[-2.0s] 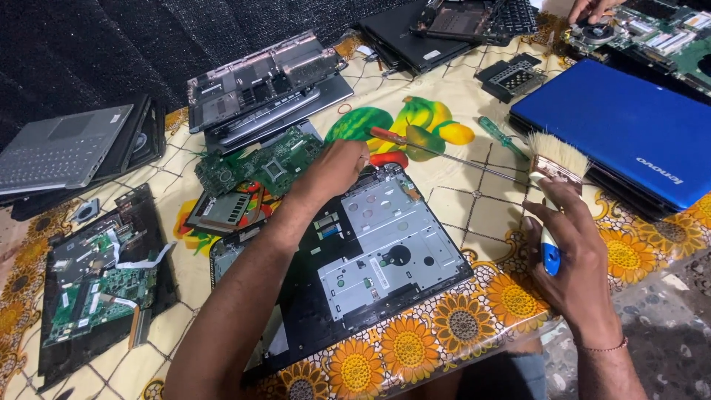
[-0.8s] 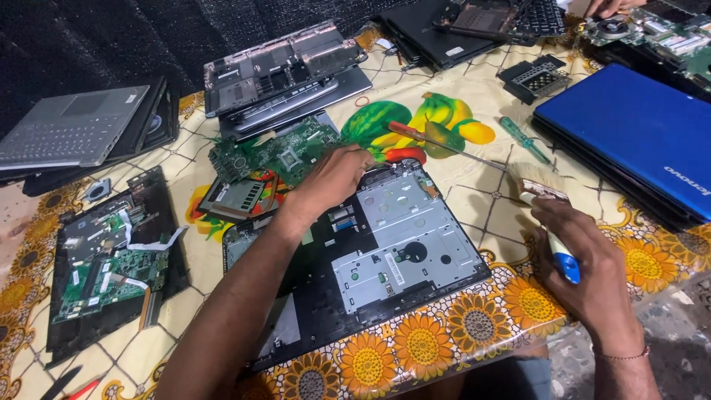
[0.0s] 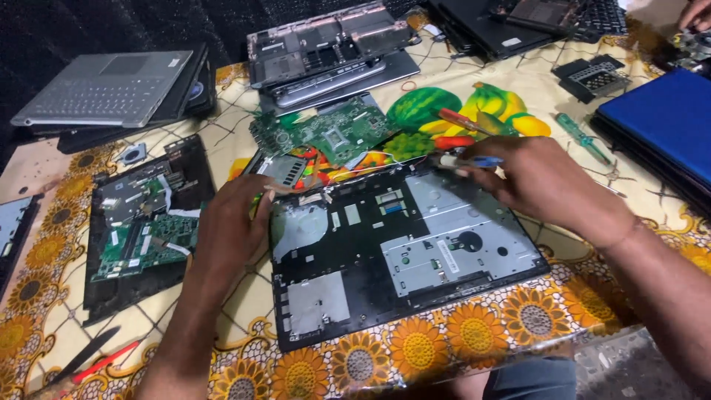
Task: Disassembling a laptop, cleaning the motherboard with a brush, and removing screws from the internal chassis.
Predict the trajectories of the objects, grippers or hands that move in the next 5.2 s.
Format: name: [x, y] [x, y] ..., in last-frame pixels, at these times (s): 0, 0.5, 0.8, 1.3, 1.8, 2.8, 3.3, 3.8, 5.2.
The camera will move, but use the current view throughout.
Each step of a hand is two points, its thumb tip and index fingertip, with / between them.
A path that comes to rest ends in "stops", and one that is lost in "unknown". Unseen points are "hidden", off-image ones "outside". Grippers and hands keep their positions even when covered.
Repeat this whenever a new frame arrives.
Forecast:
paintbrush with blue-tipped white handle: [458, 162] [396, 178] [393, 262] [301, 259] [257, 219] [413, 313] [446, 252] [540, 257] [483, 172]
left hand: [270, 197]/[272, 181] [260, 199]/[264, 187] [256, 196]/[260, 186] [247, 196]/[249, 184] [243, 194]/[247, 185] [252, 198]/[255, 188] [255, 201]/[258, 190] [269, 211]/[270, 197] [275, 217]/[279, 204]
right hand: [470, 183]/[462, 167] [404, 197]/[392, 190] [400, 270]/[381, 266] [314, 279]/[299, 266] [266, 247]/[285, 247] [418, 328]/[398, 321] [473, 283]/[446, 270] [562, 273]/[563, 255] [495, 187]/[470, 182]

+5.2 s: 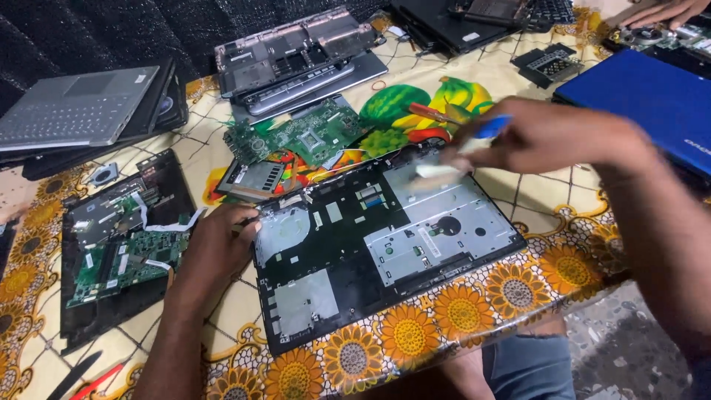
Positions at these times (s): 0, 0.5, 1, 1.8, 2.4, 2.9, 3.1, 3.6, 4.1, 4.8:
paintbrush with blue-tipped white handle: [453, 159] [399, 173] [311, 256] [291, 280] [214, 231] [289, 369] [298, 309] [410, 279] [408, 267] [530, 235]
left hand: [257, 226]/[260, 213] [254, 227]/[258, 213] [249, 229]/[256, 218] [232, 229]/[249, 225] [238, 237]/[249, 214] [243, 230]/[252, 216] [244, 231]/[253, 217] [247, 227]/[253, 214] [253, 229]/[256, 214] [255, 227]/[256, 213]
right hand: [466, 171]/[443, 170] [413, 193]/[391, 193] [330, 257]/[350, 267] [299, 273]/[313, 272] [214, 244]/[243, 236] [298, 352]/[307, 334] [313, 304]/[310, 309] [419, 292]/[394, 287] [420, 274]/[411, 279] [546, 242]/[541, 255]

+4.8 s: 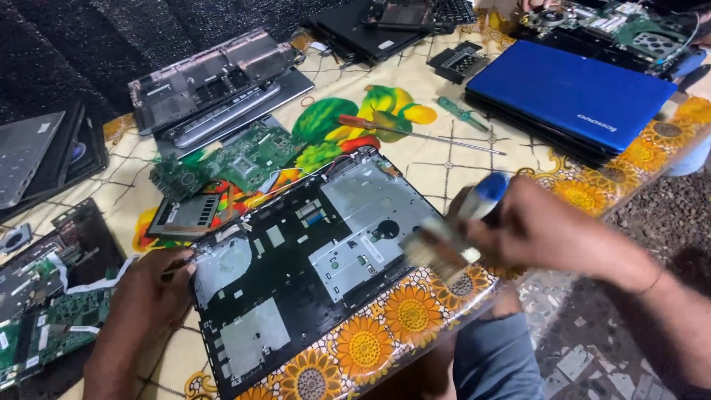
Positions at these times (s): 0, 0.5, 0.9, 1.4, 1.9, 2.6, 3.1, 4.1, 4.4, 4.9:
paintbrush with blue-tipped white handle: [455, 228] [436, 189] [429, 157] [328, 149] [372, 145] [293, 215] [248, 185] [143, 307] [152, 379] [448, 161]
left hand: [190, 267]/[191, 252] [192, 267]/[193, 252] [192, 267]/[193, 251] [191, 267]/[194, 251] [191, 268]/[192, 252] [185, 267]/[196, 254] [186, 271]/[195, 256] [157, 281]/[180, 267] [168, 290]/[175, 247] [216, 259]/[226, 229]
right hand: [470, 232]/[468, 245] [452, 191]/[425, 195] [424, 157]/[414, 163] [356, 165]/[363, 163] [402, 142]/[396, 154] [306, 209]/[317, 203] [261, 197]/[264, 182] [143, 308]/[146, 304] [172, 364]/[176, 364] [414, 145]/[436, 144]

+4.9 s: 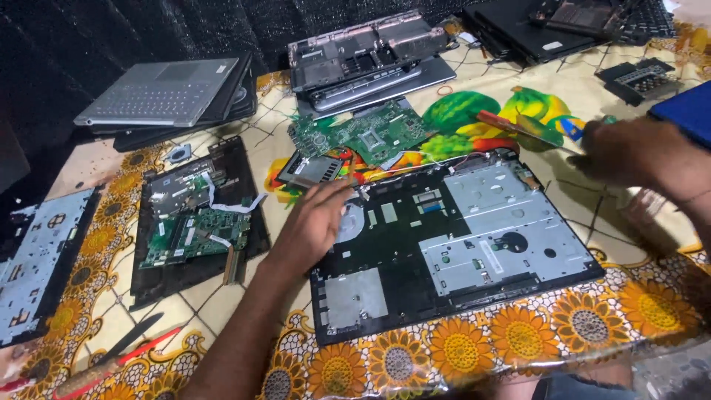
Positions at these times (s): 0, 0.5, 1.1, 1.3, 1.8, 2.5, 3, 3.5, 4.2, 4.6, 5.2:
long screwdriver with red handle: [561, 148] [562, 127] [553, 140] [549, 140] [562, 139] [515, 127] stops
left hand: [338, 214]/[354, 189] [349, 204]/[362, 191] [321, 196]/[328, 186] [313, 194]/[316, 190] [320, 195]/[324, 184] [328, 188]/[327, 172] [341, 211]/[349, 185] [337, 213]/[344, 199] [336, 215]/[344, 201] [336, 217]/[342, 202] [341, 220]/[346, 205]
right hand: [572, 157]/[599, 162] [534, 134]/[554, 109] [541, 131]/[557, 114] [542, 135]/[555, 117] [555, 137]/[565, 126] [521, 174]/[527, 165] [535, 149]/[528, 163] [538, 142]/[526, 147] [534, 155]/[516, 160] [532, 156]/[515, 164] [518, 155]/[482, 144]

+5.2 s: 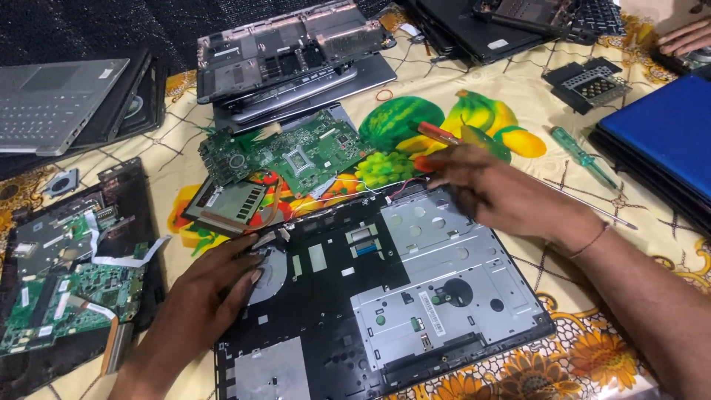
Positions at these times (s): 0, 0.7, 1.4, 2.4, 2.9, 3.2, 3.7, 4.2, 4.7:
long screwdriver with red handle: [522, 177] [522, 177] [522, 177] [522, 177] [522, 177] [522, 177] [509, 164] outside [503, 41]
left hand: [254, 280]/[263, 256] [255, 281]/[265, 258] [247, 281]/[256, 258] [248, 279]/[258, 258] [243, 273]/[250, 247] [244, 270]/[249, 236] [246, 275]/[246, 234] [255, 284]/[261, 250] [429, 183]/[441, 144]
right hand: [459, 193]/[419, 179] [471, 182]/[420, 162] [473, 167]/[436, 160] [493, 162]/[458, 160] [476, 179]/[424, 159] [477, 175]/[425, 163] [494, 163]/[500, 166] [646, 15]/[657, 7] outside

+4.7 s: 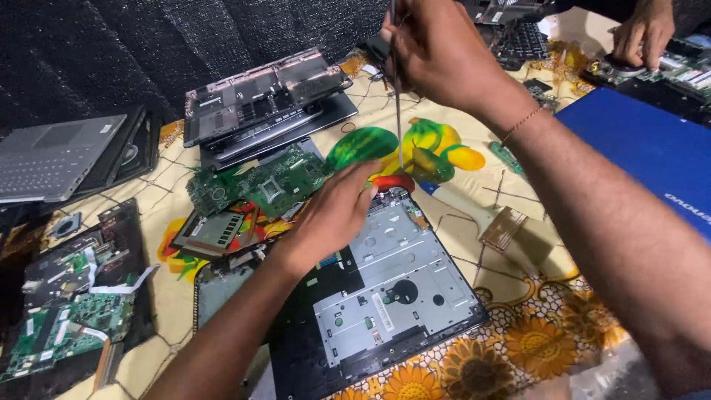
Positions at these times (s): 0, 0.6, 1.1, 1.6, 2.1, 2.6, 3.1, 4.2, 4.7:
long screwdriver with red handle: [397, 78] [387, 87] [382, 92] [379, 94] [372, 93] [369, 94] [369, 87] [375, 90] [377, 93]
left hand: [371, 193]/[379, 160] [391, 180]/[397, 172] stops
right hand: [398, 32]/[396, 34] [378, 62]/[393, 68] [372, 71]/[382, 75] [366, 71]/[379, 76] [357, 82]/[375, 93] [355, 83]/[369, 97] outside/[378, 26] [374, 139]/[368, 148] [380, 147]/[376, 139]

